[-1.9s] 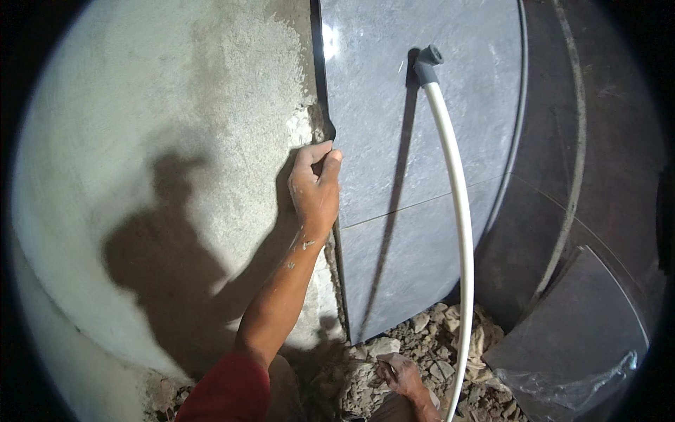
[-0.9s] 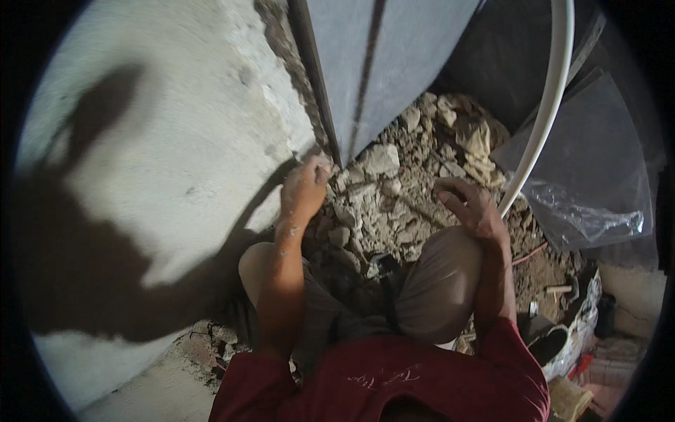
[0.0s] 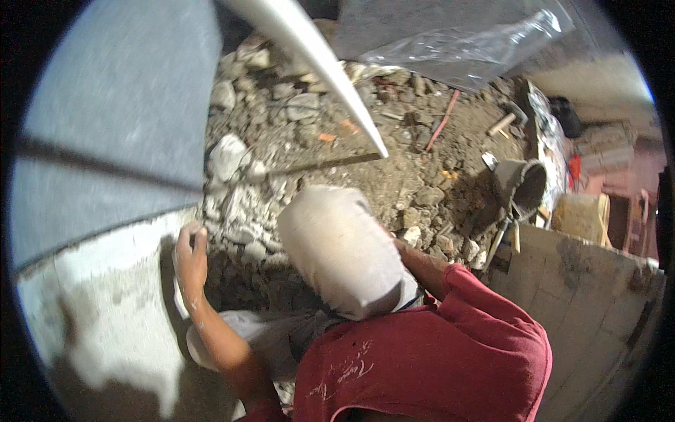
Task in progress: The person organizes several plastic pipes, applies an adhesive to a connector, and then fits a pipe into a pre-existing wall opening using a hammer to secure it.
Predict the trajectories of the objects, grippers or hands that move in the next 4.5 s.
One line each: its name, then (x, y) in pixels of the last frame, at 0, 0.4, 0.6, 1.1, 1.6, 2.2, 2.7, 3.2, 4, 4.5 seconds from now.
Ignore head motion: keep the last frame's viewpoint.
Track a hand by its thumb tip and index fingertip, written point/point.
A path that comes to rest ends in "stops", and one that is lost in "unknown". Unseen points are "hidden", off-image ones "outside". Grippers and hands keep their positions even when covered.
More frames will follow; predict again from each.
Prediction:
left hand: (202, 229)/(195, 227) (229, 232)/(224, 226) (245, 229)/(242, 226) (248, 223)/(248, 216) (267, 215)/(268, 209) (247, 208)/(242, 206) (221, 185)/(216, 191) (214, 182)/(212, 171) (173, 187)/(170, 179) (147, 367)/(141, 350)
right hand: (356, 242)/(348, 238) (391, 240)/(389, 237) (383, 255)/(382, 253) (385, 257)/(383, 253) (388, 261)/(385, 258) (381, 238)/(379, 233) (292, 223)/(272, 195) (190, 225)/(176, 210) (187, 199)/(172, 190) (195, 201)/(187, 188)

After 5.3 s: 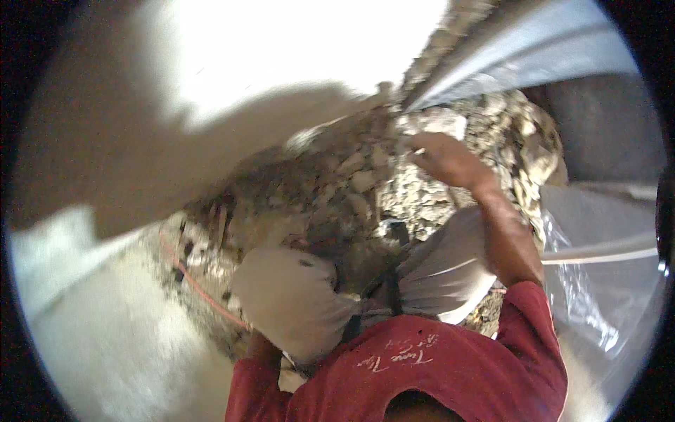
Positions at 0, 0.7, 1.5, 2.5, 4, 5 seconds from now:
hatchet with wooden handle: (469, 400) (469, 400) (469, 400) (461, 398) (529, 416) (512, 227)
left hand: (281, 250)/(285, 253) (366, 171)/(360, 159) (347, 215)/(355, 212) (360, 350)/(348, 337) outside/(508, 416) unknown
right hand: (410, 158)/(406, 143) (422, 145)/(425, 142) (520, 239)/(510, 227) (459, 395)/(451, 398) outside (481, 260)/(495, 232)

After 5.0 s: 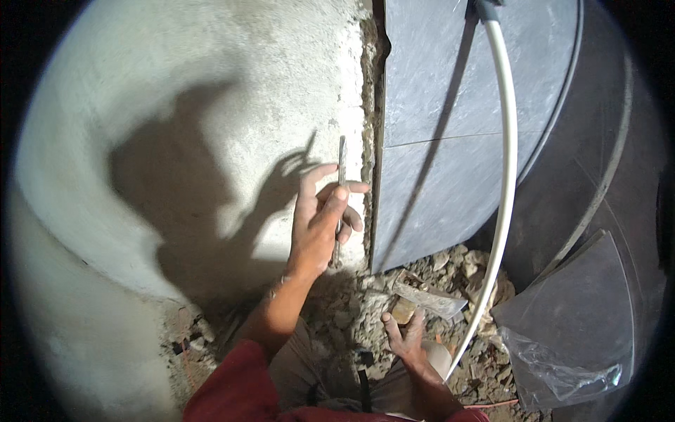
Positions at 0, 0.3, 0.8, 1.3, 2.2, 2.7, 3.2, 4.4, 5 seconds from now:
hatchet with wooden handle: (411, 304) (401, 299) (422, 315) (430, 340) (445, 315) (467, 321) (452, 312) (412, 327) (406, 349)
thin metal chisel: (340, 198) (351, 153) (305, 204) (360, 310) (373, 292) (377, 279) (381, 277) (377, 262) (376, 262)
left hand: (342, 187)/(338, 169) (356, 139)/(358, 122) (305, 190)/(316, 181) (361, 298)/(368, 299) (374, 286)/(376, 287) (375, 269)/(378, 273) (380, 268)/(384, 269) (378, 254)/(382, 257) (376, 251)/(377, 253)
right hand: (387, 316)/(397, 305) (391, 309)/(398, 302) (400, 329)/(410, 320) (410, 361)/(418, 351) (411, 338)/(423, 323) (397, 333)/(419, 316) (394, 330)/(413, 315) (393, 324)/(403, 311) (378, 319)/(383, 307)

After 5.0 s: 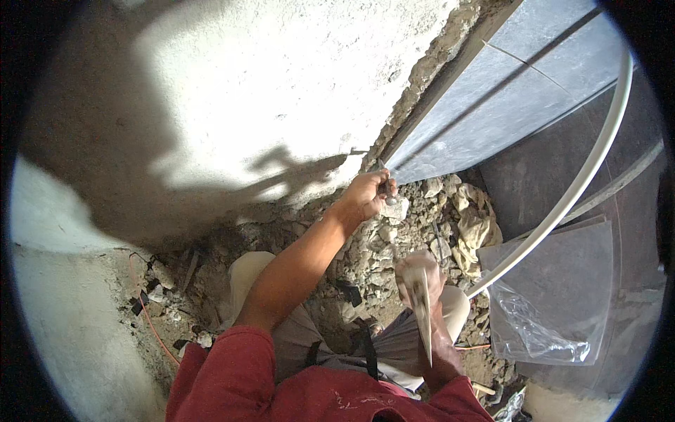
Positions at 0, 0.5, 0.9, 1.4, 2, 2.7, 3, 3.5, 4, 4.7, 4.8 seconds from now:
hatchet with wooden handle: (421, 299) (406, 222) (403, 243) (401, 212) (405, 249) (397, 277) (403, 294) (388, 258) (393, 257) (384, 304) (378, 277)
thin metal chisel: (386, 184) (388, 179) (387, 180) (381, 173) (383, 191) (382, 192) (382, 192) (380, 190) (373, 193) stops
left hand: (387, 169)/(387, 172) (392, 173)/(392, 171) (387, 170)/(390, 170) (382, 165)/(385, 169) (388, 189)/(388, 194) (382, 186)/(387, 187) (385, 183)/(390, 184) (381, 182)/(387, 183) (373, 184)/(376, 187) (375, 191)/(381, 194) (372, 190)/(379, 191)
right hand: (400, 265)/(407, 250) (404, 236)/(409, 233) (397, 248)/(402, 238) (400, 235)/(404, 229) (398, 258)/(400, 247) (393, 257)/(399, 246) (391, 258)/(399, 249) (382, 251)/(394, 235) (387, 257)/(395, 243) (374, 280)/(383, 266) (377, 259)/(386, 249)

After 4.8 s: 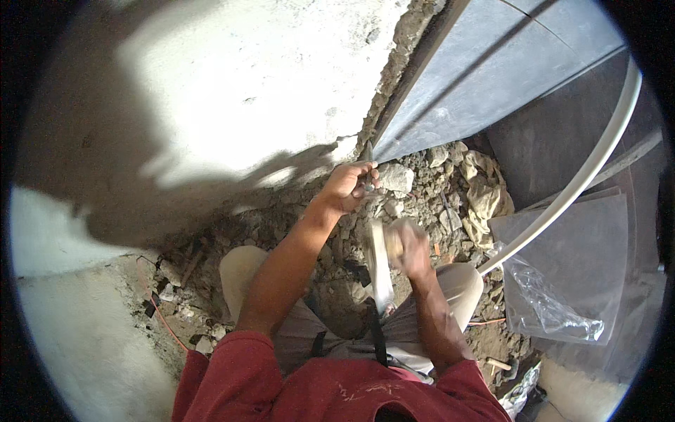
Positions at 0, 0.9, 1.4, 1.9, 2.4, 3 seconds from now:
hatchet with wooden handle: (382, 258) (387, 238) (393, 240) (386, 279) (377, 214) (377, 230)
right hand: (379, 239)/(389, 228) (383, 226)/(394, 214) (390, 241)/(398, 227) (379, 247)/(389, 239) (383, 224)/(394, 219) (385, 244)/(388, 225)

